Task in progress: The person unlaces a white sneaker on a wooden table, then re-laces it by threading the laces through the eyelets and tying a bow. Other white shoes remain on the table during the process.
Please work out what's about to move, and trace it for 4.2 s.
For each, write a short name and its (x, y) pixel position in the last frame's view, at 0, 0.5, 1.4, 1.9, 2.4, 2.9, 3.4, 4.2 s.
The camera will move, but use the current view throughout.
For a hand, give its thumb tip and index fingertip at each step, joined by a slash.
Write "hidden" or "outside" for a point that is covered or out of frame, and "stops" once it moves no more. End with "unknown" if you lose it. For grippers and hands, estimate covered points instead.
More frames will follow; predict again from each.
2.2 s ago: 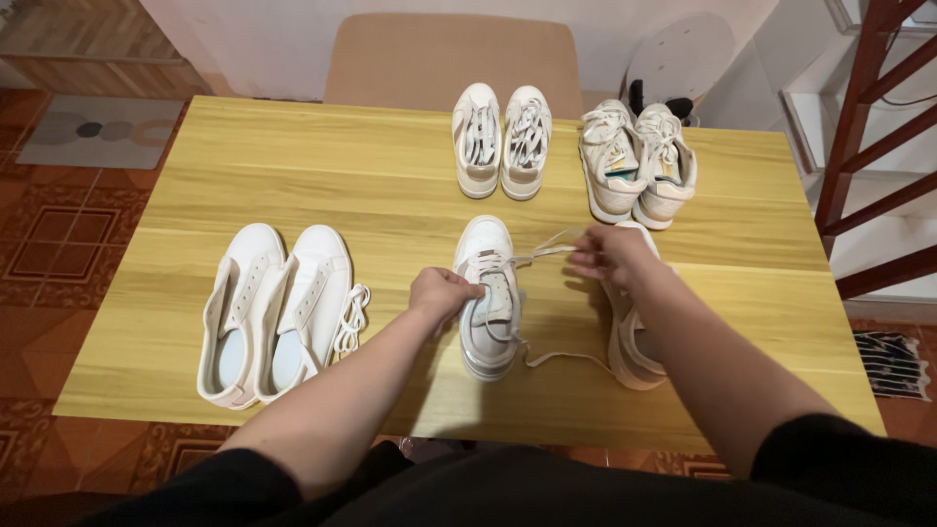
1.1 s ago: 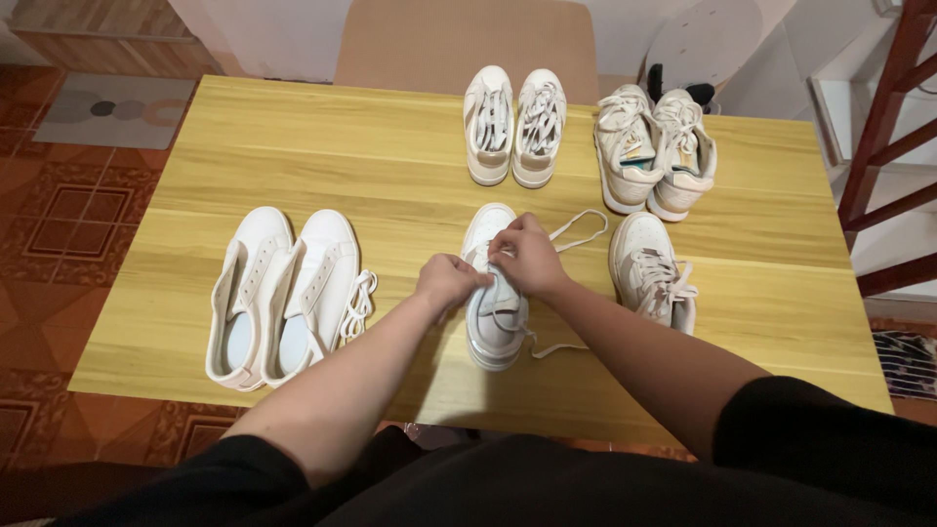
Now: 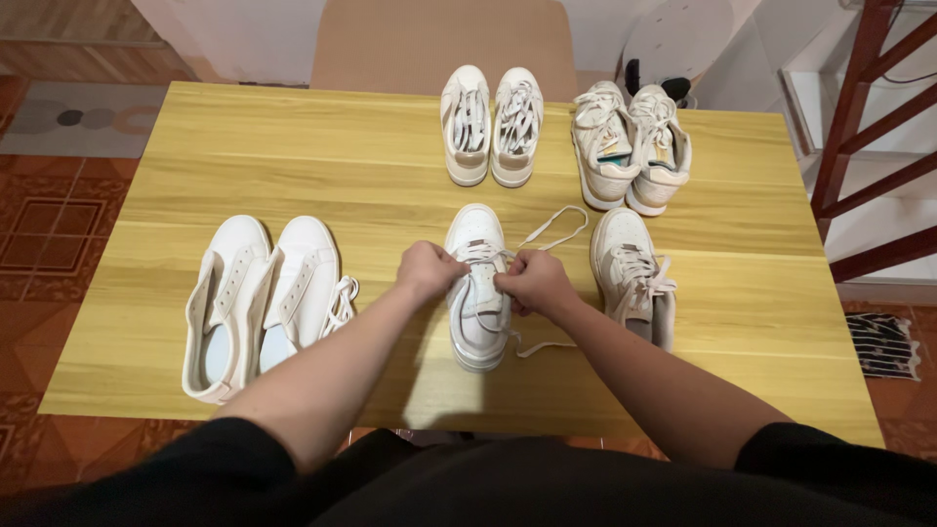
left hand: (467, 269)/(451, 276) (456, 251)/(446, 246) (451, 249)/(441, 247) (459, 256)/(448, 272) (452, 254)/(447, 260) (448, 234)/(433, 244) (457, 256)/(447, 263) (458, 254)/(446, 267)

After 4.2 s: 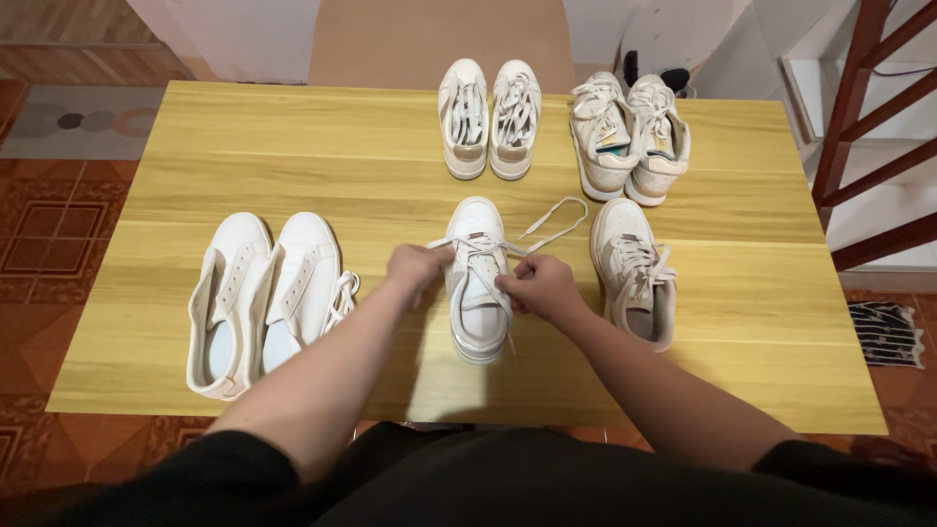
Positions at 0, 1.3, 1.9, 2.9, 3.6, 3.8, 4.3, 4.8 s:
left hand: (454, 249)/(442, 262) (445, 242)/(434, 266) (431, 241)/(429, 242) (455, 257)/(449, 263) (390, 219)/(396, 238) (458, 257)/(430, 249) (463, 265)/(450, 252) (473, 275)/(454, 252)
right hand: (497, 281)/(514, 285) (499, 282)/(513, 287) (500, 281)/(515, 285) (499, 284)/(514, 289) (498, 285)/(514, 290) (510, 266)/(519, 272) (508, 266)/(512, 263) (495, 252)/(502, 252)

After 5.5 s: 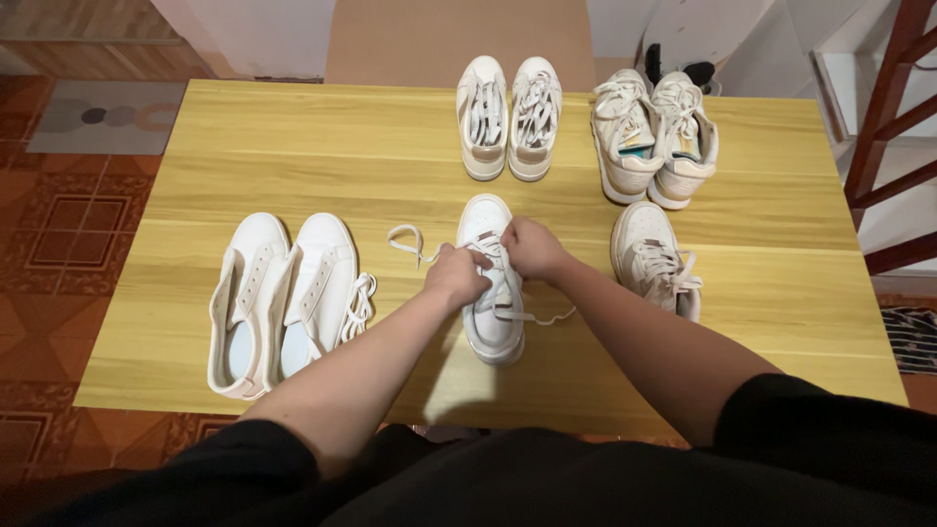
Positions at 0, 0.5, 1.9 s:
left hand: (489, 287)/(490, 266) (485, 277)/(463, 255) (493, 282)/(462, 263)
right hand: (509, 237)/(510, 242) (511, 252)/(516, 254) (514, 258)/(521, 257)

